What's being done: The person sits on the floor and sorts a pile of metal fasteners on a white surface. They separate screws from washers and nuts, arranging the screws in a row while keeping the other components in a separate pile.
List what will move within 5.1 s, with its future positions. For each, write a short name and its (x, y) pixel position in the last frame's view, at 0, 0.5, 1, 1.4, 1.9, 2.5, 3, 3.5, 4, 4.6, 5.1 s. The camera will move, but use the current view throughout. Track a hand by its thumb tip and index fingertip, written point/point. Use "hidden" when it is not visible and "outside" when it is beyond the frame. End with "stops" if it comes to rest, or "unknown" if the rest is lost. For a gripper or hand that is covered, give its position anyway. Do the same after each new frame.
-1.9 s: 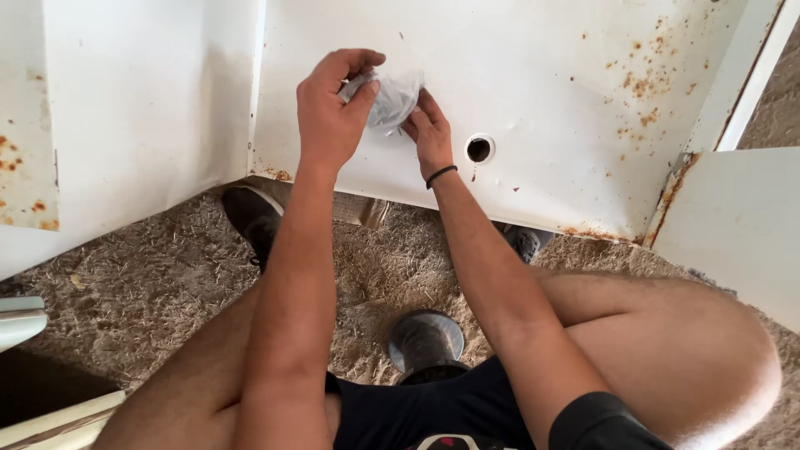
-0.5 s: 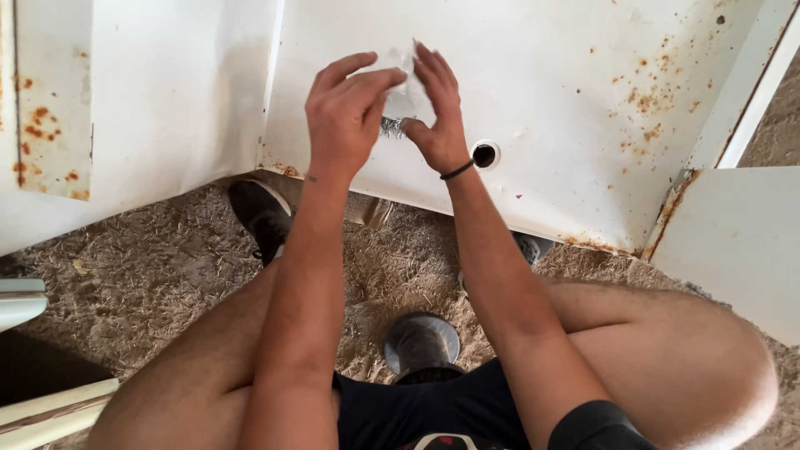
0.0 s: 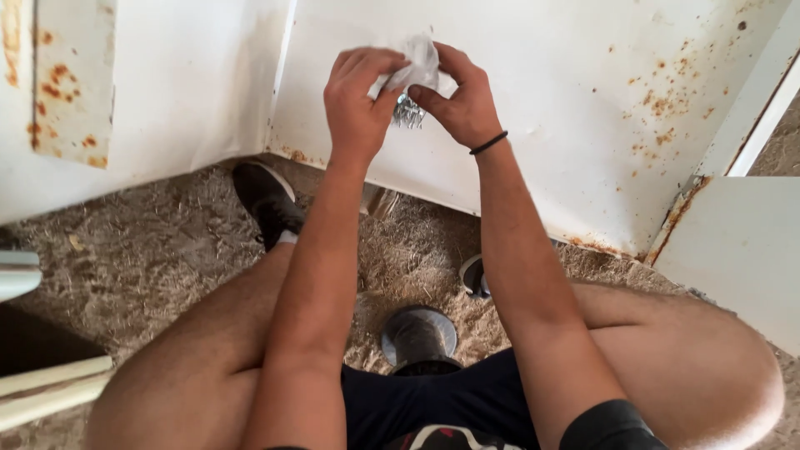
clear plastic bag: (412, 67) (519, 17) (478, 45) (416, 50) (475, 90) (522, 120) outside stops
left hand: (404, 82)/(403, 73) (391, 105)/(383, 78) (431, 110)/(387, 47) (410, 84)/(405, 54) (406, 123)/(409, 78) (360, 169)/(353, 153) (371, 170)/(370, 151) (352, 148)/(347, 142) (350, 110)/(352, 96) (356, 113)/(365, 106) (354, 106)/(364, 98)
right hand: (410, 95)/(426, 42) (520, 39)/(528, 21) (500, 69)/(489, 62) (445, 82)/(469, 31) unknown

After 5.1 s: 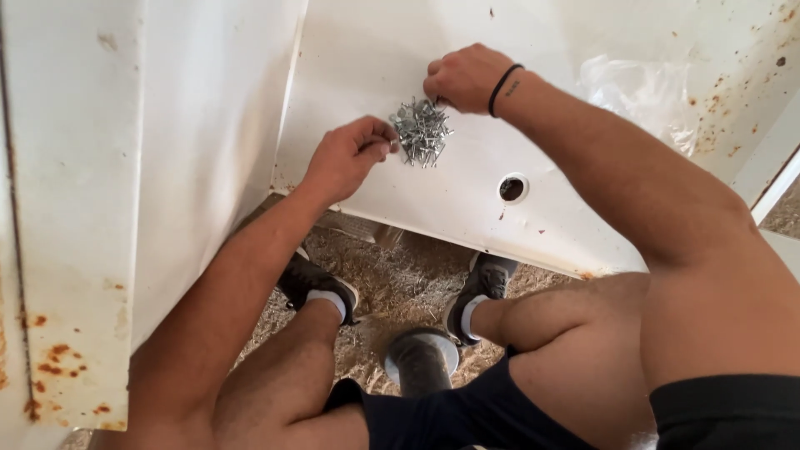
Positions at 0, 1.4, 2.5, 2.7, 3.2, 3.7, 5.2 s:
silver rivet: (392, 143) (385, 129) (487, 91) (509, 91) (501, 96) stops
left hand: (385, 149)/(394, 140) (379, 137)/(382, 122) (396, 153)/(397, 115) (399, 168)/(402, 136) (398, 170)/(400, 146) (391, 164)/(392, 154) (410, 137)/(404, 117)
right hand: (439, 94)/(443, 94) (399, 125)/(394, 123) (490, 89)/(493, 84) (515, 82)/(515, 77) (518, 73)/(510, 69) (444, 97)/(445, 90) (415, 121)/(414, 127)

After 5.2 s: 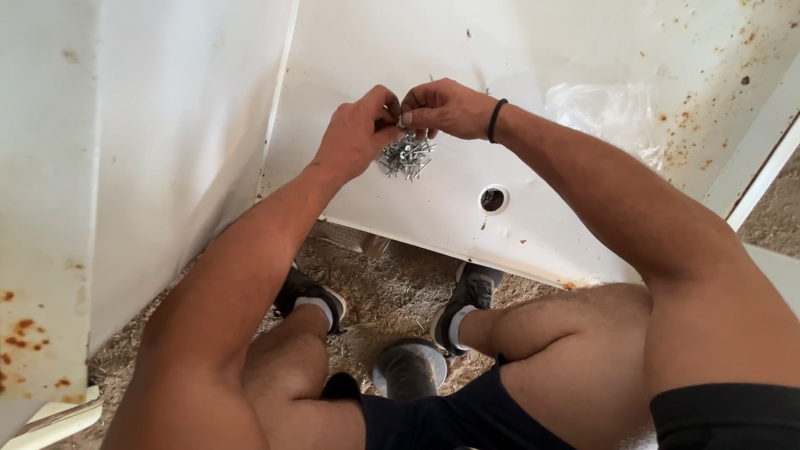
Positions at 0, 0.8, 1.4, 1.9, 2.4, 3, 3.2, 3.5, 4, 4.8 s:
silver rivet: (401, 120) (387, 115) (399, 118) (465, 96) hidden hidden hidden hidden hidden hidden
small metal washer: hidden hidden hidden (422, 95) (422, 95) hidden hidden hidden (403, 112) (383, 111)
left hand: (400, 135)/(395, 116) (389, 131)/(380, 105) (390, 132)/(389, 95) (382, 150)/(386, 136) (374, 148)/(377, 138) (367, 118)/(379, 109) (374, 112)/(380, 109) (381, 114)/(385, 111) (377, 134)/(381, 125) (365, 126)/(368, 117)
right hand: (405, 120)/(405, 125) (401, 118)/(405, 114) (412, 122)/(409, 115) (475, 79)/(475, 80) (441, 94)/(436, 93) (429, 96)/(436, 90) (425, 97)/(441, 93) (436, 110)/(447, 101) (411, 120)/(407, 109) (394, 108)/(386, 100)

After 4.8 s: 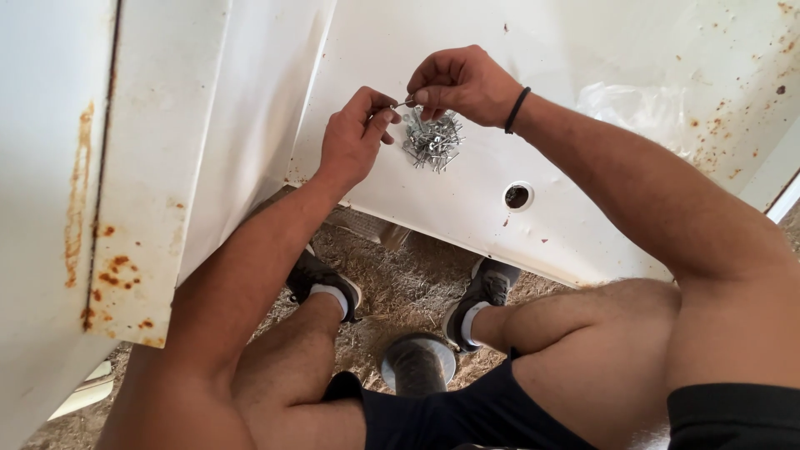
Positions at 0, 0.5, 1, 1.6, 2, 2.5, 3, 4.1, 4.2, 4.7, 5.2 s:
silver rivet: (402, 104) (407, 103) (402, 97) (411, 104) (469, 86) (421, 107) (406, 124) (404, 119) (405, 123) (391, 113) (392, 110)
left hand: (390, 116)/(393, 107) (393, 114)/(398, 108) (392, 111)/(399, 107) (400, 117)/(399, 112) (390, 152)/(393, 148) (394, 141)/(396, 127) (398, 142)/(400, 138) (394, 136)/(404, 126) (398, 138)/(403, 129) (390, 123)/(397, 114) (391, 120)/(396, 111)
right hand: (420, 99)/(413, 91) (425, 91)/(416, 86) (414, 94)/(405, 85) (422, 92)/(417, 84) (470, 80)/(474, 78) (428, 107)/(428, 101) (411, 128)/(407, 116) (409, 127)/(414, 119) (410, 126)/(411, 117) (408, 118)/(406, 117) (409, 123)/(402, 117)

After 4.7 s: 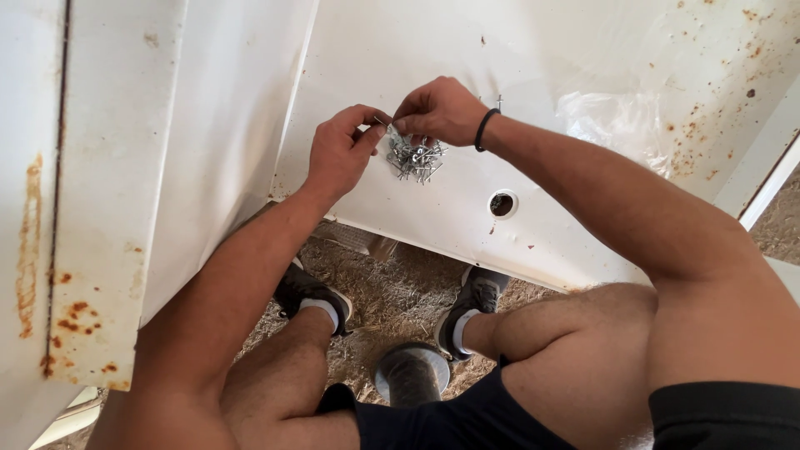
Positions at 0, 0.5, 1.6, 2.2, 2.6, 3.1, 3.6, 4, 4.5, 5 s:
silver rivet: (382, 122) (384, 120) (383, 126) (409, 115) (464, 109) stops
left hand: (382, 133)/(388, 124) (383, 130)/(387, 121) (385, 133)/(382, 129) (390, 152)/(383, 118) (382, 166)/(386, 157) (379, 171)/(384, 163) (369, 165)/(371, 157) (380, 147)/(382, 121) (361, 149)/(367, 140) (368, 155)/(364, 149)
right hand: (399, 128)/(398, 127) (401, 133)/(393, 126) (394, 126)/(399, 121) (419, 110)/(416, 103) (470, 94)/(471, 96) (462, 84)/(466, 85) (422, 122)/(430, 118) (408, 137)/(413, 132) (410, 136)/(416, 130) (404, 140)/(409, 131)

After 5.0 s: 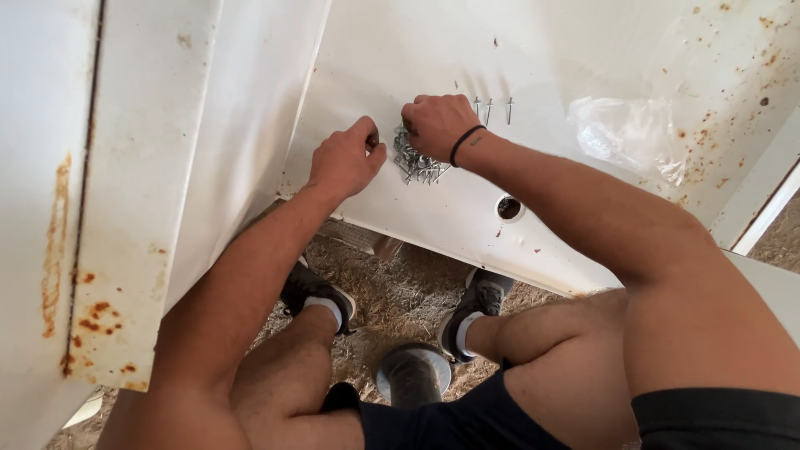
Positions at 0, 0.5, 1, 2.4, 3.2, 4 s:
silver rivet: (374, 145) (392, 134) (410, 149) (416, 161) (510, 116) hidden
left hand: (375, 150)/(371, 144) (386, 144)/(387, 135) (414, 152)/(407, 146) (417, 168)/(414, 163) (385, 180)/(386, 163) (382, 181)/(384, 163)
right hand: (411, 136)/(416, 128) (412, 136)/(413, 133) (430, 157)/(426, 149) (431, 164)/(434, 156) (522, 104)/(526, 105) (454, 125)/(446, 118)

